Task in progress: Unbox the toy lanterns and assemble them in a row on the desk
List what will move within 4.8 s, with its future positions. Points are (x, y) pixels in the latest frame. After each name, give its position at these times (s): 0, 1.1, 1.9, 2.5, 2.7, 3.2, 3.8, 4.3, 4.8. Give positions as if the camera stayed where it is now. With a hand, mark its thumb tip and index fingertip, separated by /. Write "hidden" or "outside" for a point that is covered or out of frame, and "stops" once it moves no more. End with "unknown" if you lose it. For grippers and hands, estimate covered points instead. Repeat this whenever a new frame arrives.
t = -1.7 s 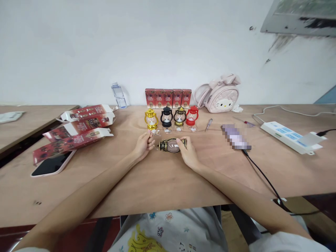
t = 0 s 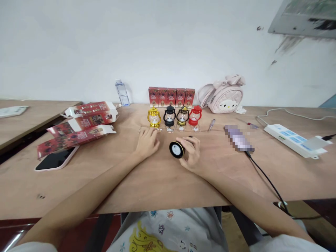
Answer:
bronze toy lantern: (178, 148) (175, 152) (174, 154) (176, 145) (175, 148) (174, 151) (173, 147) (172, 143) (183, 134)
small white battery cover: (176, 150) (173, 152) (172, 154) (176, 145) (174, 148) (174, 151) (170, 147) (164, 141) (183, 127)
left hand: (157, 140)/(160, 134) (157, 121)/(151, 117) (157, 129)/(152, 129) (167, 143)/(169, 139) (169, 146)/(171, 143) (172, 151)/(173, 151) (168, 144)/(167, 144) (155, 135)/(157, 135) (142, 129)/(142, 131)
right hand: (180, 151)/(180, 141) (178, 154)/(173, 143) (177, 155)/(172, 144) (175, 149)/(176, 134) (173, 153)/(172, 138) (172, 154)/(173, 142) (169, 158)/(175, 139) (177, 150)/(179, 143) (177, 144)/(181, 136)

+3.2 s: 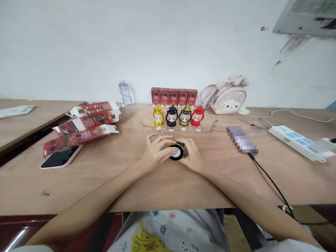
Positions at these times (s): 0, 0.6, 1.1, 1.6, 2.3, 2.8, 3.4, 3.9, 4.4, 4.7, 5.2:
bronze toy lantern: (176, 151) (175, 147) (175, 144) (185, 134) (182, 139) (176, 142) (177, 142) (177, 141) (177, 144) (182, 149) (182, 152)
small white battery cover: (176, 152) (173, 148) (167, 142) (185, 128) (182, 137) hidden hidden hidden (168, 142) (175, 149) (176, 155)
left hand: (175, 151)/(176, 151) (171, 144)/(170, 145) (158, 135)/(159, 135) (145, 129)/(144, 131) (151, 134)/(150, 135) (166, 146)/(170, 134) (169, 145)/(165, 140) (169, 148)/(168, 139) (171, 150)/(165, 147) (178, 161)/(174, 153) (179, 165)/(176, 151)
right hand: (174, 154)/(175, 143) (171, 159)/(177, 140) (179, 151)/(182, 144) (180, 144)/(183, 136) (177, 149)/(180, 138) (180, 150)/(179, 147) (187, 137)/(184, 142) (185, 138)/(183, 142) (183, 140)/(182, 143) (187, 137)/(188, 145) (187, 140)/(188, 146)

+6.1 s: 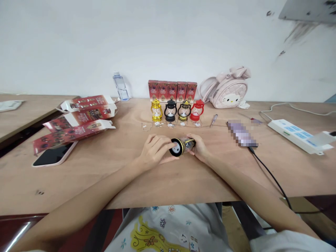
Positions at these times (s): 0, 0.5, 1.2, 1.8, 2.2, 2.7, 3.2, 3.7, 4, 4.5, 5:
small white battery cover: (176, 148) (174, 151) (150, 125) (147, 126) stops
left hand: (178, 157)/(175, 145) (180, 163)/(175, 149) (149, 122)/(147, 125) (145, 120)/(143, 121) (171, 143)/(170, 141) (177, 160)/(174, 148) (178, 161)/(174, 149) (178, 161)/(173, 148) (177, 160)/(171, 150) (174, 150)/(173, 149) (173, 149)/(172, 150)

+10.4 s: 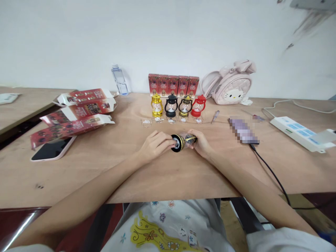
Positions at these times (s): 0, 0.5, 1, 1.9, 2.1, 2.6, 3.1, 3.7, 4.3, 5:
bronze toy lantern: (183, 141) (183, 140) (182, 138) (180, 135) (183, 131) (188, 132) (187, 133) (186, 134) stops
silver button batteries: (176, 143) (176, 142) (176, 139) (163, 143) hidden hidden hidden hidden hidden hidden
left hand: (174, 146)/(174, 143) (173, 144)/(174, 142) (162, 134)/(162, 136) (165, 139)/(171, 135) (163, 137)/(165, 136) (150, 117)/(149, 123) (153, 115)/(152, 119) (154, 116)/(152, 120) (154, 116)/(152, 120) (153, 111)/(153, 115)
right hand: (187, 132)/(190, 137) (187, 132)/(190, 136) (189, 131)/(192, 136) (187, 129)/(188, 131) (193, 124)/(193, 129) (194, 127)/(192, 128) (194, 127)/(192, 129) (193, 128)/(191, 129) (193, 128)/(193, 131) (192, 127)/(193, 132)

